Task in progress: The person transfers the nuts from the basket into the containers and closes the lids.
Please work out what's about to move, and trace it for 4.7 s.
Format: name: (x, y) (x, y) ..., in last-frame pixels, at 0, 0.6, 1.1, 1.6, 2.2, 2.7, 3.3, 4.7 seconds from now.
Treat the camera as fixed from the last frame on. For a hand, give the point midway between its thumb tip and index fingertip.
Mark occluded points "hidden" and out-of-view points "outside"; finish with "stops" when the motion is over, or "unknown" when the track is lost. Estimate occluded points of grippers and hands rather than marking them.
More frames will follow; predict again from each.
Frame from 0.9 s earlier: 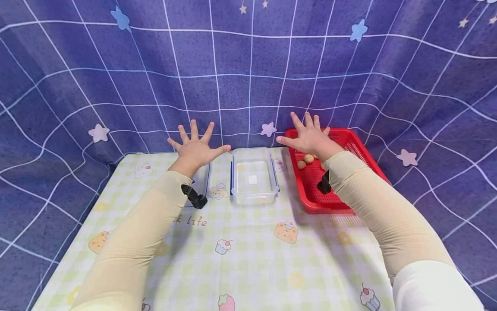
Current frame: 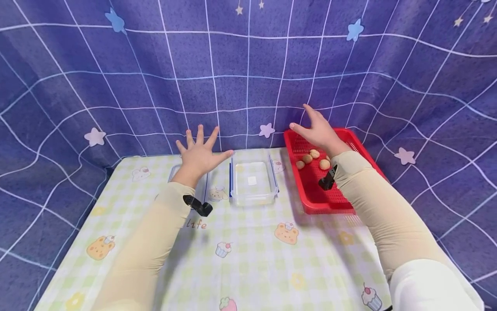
left hand: (219, 139) (228, 160) (233, 171) (236, 178) stops
right hand: (293, 114) (306, 110) (314, 114) (323, 119) (326, 126) (329, 131) (328, 138) (323, 152)

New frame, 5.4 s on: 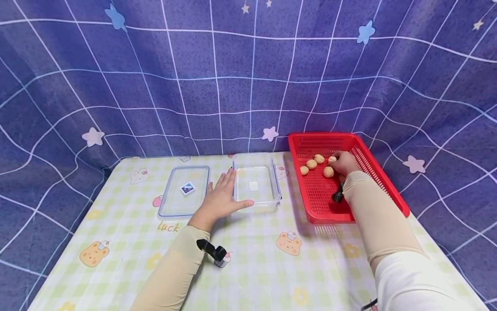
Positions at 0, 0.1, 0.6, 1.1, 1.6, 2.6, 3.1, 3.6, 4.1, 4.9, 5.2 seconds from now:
tan walnut: (332, 160) (332, 159) (334, 155) (333, 148) (325, 142) (299, 130) (279, 127) (263, 132) (254, 139) (248, 151) (247, 156)
right hand: (324, 160) (325, 160) (326, 156) (326, 149) (319, 142) (291, 130) (270, 128) (256, 133) (247, 140) (241, 151) (240, 156)

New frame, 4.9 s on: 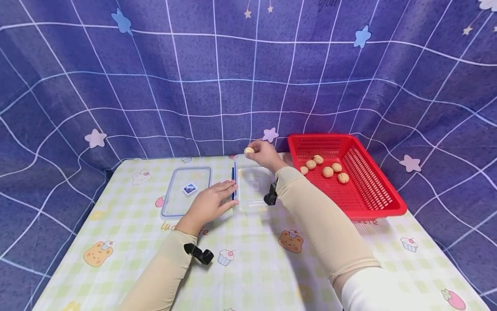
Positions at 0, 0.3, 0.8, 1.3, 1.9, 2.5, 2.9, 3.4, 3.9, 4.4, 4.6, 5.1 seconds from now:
tan walnut: (249, 151) (249, 156) (246, 161) (244, 165) stops
right hand: (242, 151) (241, 156) (239, 162) (238, 166) (238, 169) (237, 168) (236, 168) (236, 168) (242, 156) (262, 134) (270, 130) (288, 129)

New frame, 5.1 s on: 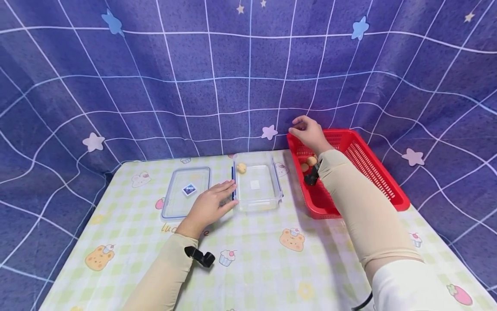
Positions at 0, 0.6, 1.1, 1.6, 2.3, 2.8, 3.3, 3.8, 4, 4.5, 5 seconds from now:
tan walnut: (318, 156) (318, 156) (318, 156) (317, 157) (317, 155) (318, 149) (318, 142) (318, 140) (317, 140) (310, 135) (302, 133)
right hand: (286, 126) (302, 132) (310, 143) (312, 150) (312, 156) (311, 149) (312, 142) (311, 138) (310, 138) (303, 133) (295, 132)

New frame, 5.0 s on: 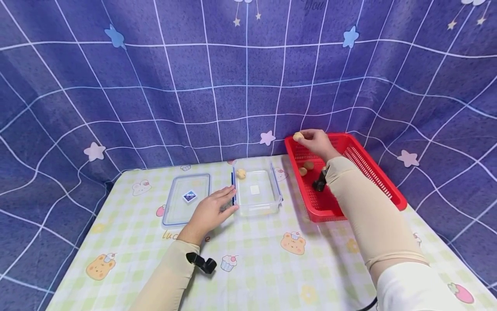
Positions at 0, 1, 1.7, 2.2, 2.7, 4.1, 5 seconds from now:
tan walnut: (298, 136) (279, 135) (262, 141) (256, 147) (253, 153) (251, 164) (252, 168)
right hand: (292, 136) (273, 135) (256, 140) (250, 147) (247, 153) (246, 164) (247, 168)

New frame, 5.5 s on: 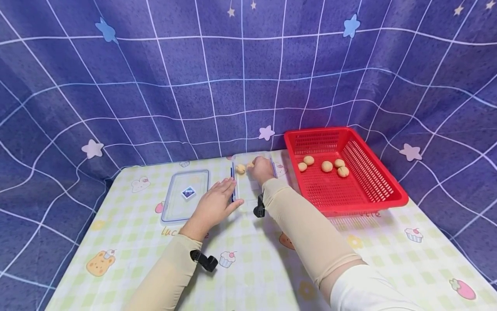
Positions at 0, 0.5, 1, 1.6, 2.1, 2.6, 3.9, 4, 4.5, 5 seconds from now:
tan walnut: (309, 160) (309, 160) (309, 160) (309, 160) (309, 160) (309, 160) (307, 159) (307, 160) (307, 158) (308, 149)
right hand: (245, 166) (245, 166) (246, 156) (267, 127) (290, 123) (304, 132) (302, 158) (302, 160) (302, 159) (302, 151)

